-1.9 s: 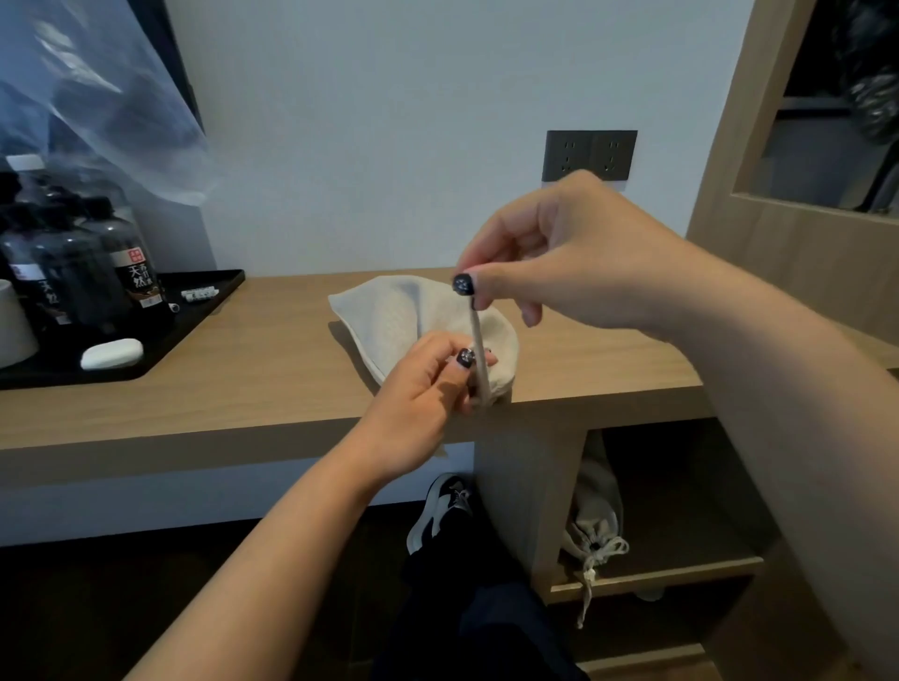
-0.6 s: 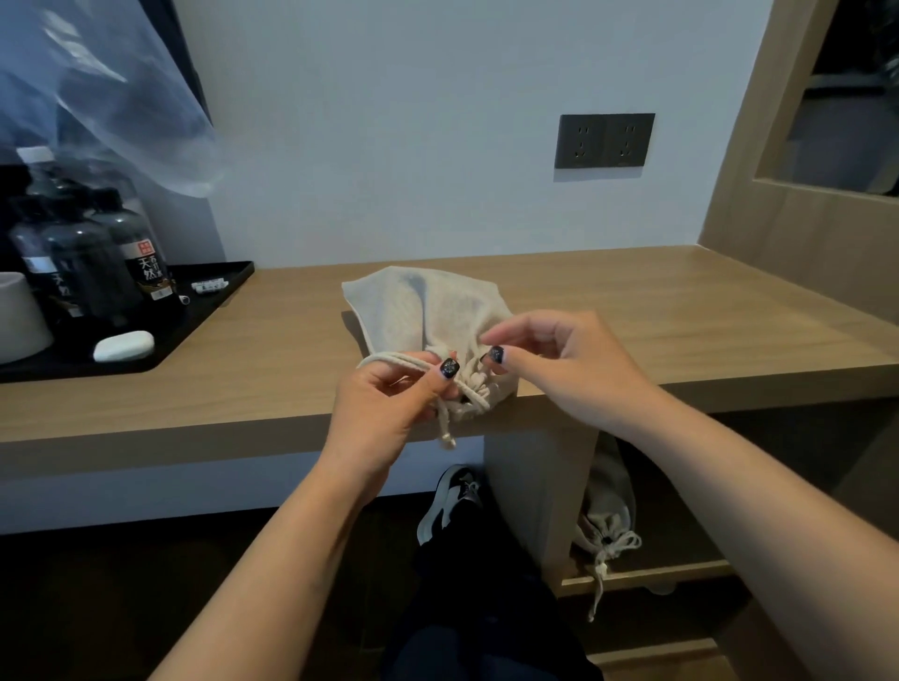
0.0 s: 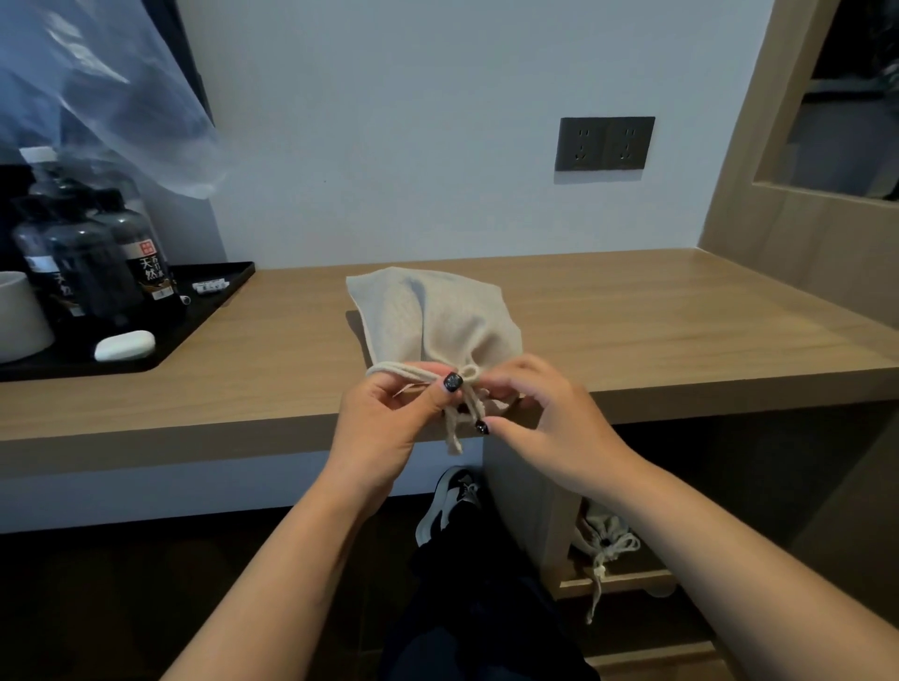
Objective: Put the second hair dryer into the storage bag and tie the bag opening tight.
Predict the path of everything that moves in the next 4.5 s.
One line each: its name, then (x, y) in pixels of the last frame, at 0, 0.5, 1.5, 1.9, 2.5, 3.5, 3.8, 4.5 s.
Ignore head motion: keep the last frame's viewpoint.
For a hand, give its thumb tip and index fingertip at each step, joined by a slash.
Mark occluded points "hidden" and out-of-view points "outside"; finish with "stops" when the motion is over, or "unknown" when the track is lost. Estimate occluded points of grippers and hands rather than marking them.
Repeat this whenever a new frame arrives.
left hand: (455, 384)/(454, 374) (450, 418)/(444, 396) (462, 419)/(447, 404) (439, 411)/(428, 405) (434, 420)/(423, 408) (412, 417)/(413, 410) (419, 414)/(427, 405) (443, 389)/(445, 386)
right hand: (484, 421)/(466, 380) (464, 407)/(450, 378) (461, 441)/(448, 403) (438, 464)/(431, 415) (445, 477)/(427, 452) (461, 428)/(447, 426) (466, 422)/(455, 427) (484, 416)/(475, 421)

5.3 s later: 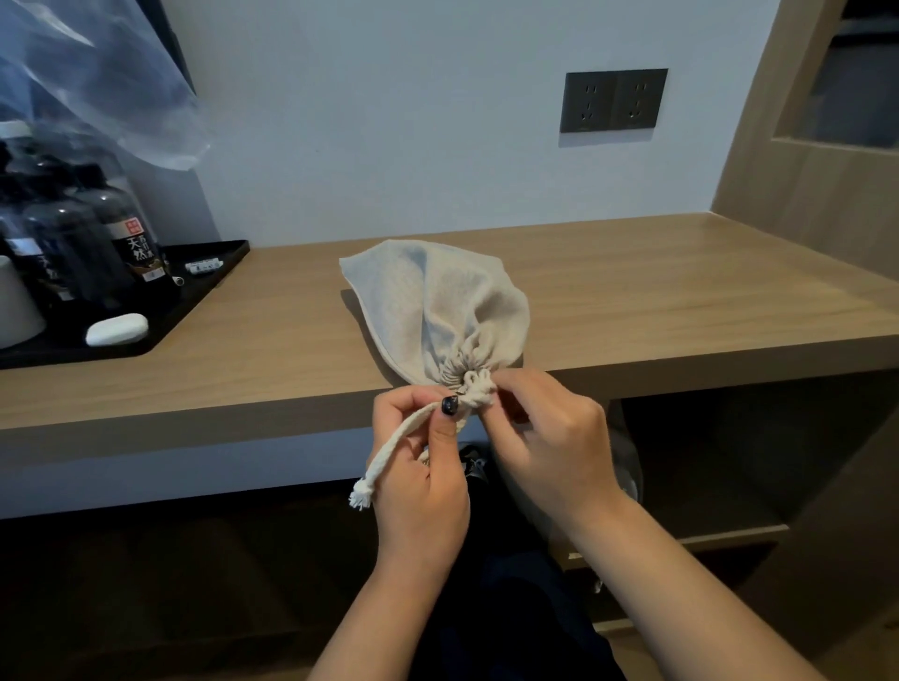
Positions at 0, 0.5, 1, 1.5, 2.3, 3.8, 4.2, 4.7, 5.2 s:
beige cloth drawstring bag: (440, 306) (440, 306) (441, 309) (438, 307) (446, 313) (770, 443) (847, 553) (755, 560) (687, 494)
left hand: (448, 403)/(442, 397) (434, 400)/(429, 396) (419, 429)/(418, 436) (391, 441)/(392, 443) (403, 288)/(368, 276) (751, 421)/(676, 363) (845, 516)/(792, 451) (714, 519)/(706, 489) (640, 525)/(636, 491)
right hand: (486, 383)/(486, 383) (460, 394)/(453, 408) (516, 360)/(506, 379) (536, 345)/(531, 363) (495, 262)/(498, 295) (864, 425)/(873, 393) (864, 540)/(873, 519) (758, 540)/(776, 532) (686, 486)/(712, 494)

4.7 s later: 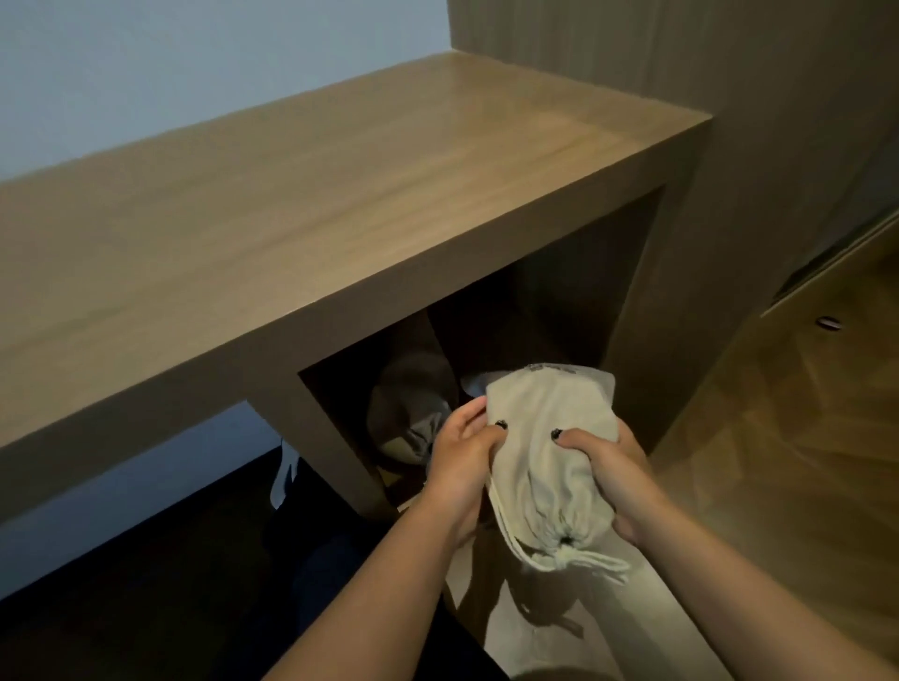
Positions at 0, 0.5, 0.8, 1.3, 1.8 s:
beige cloth drawstring bag: (551, 456) (503, 390) (489, 375) (487, 366) (484, 358)
left hand: (505, 432)/(495, 399) (454, 453)/(445, 415) (453, 463)/(445, 421) (459, 478)/(450, 423) (453, 474)/(438, 421)
right hand: (550, 434)/(570, 411) (497, 385)/(527, 377) (477, 365)/(512, 334) (498, 400)/(484, 356) (493, 413)/(488, 366)

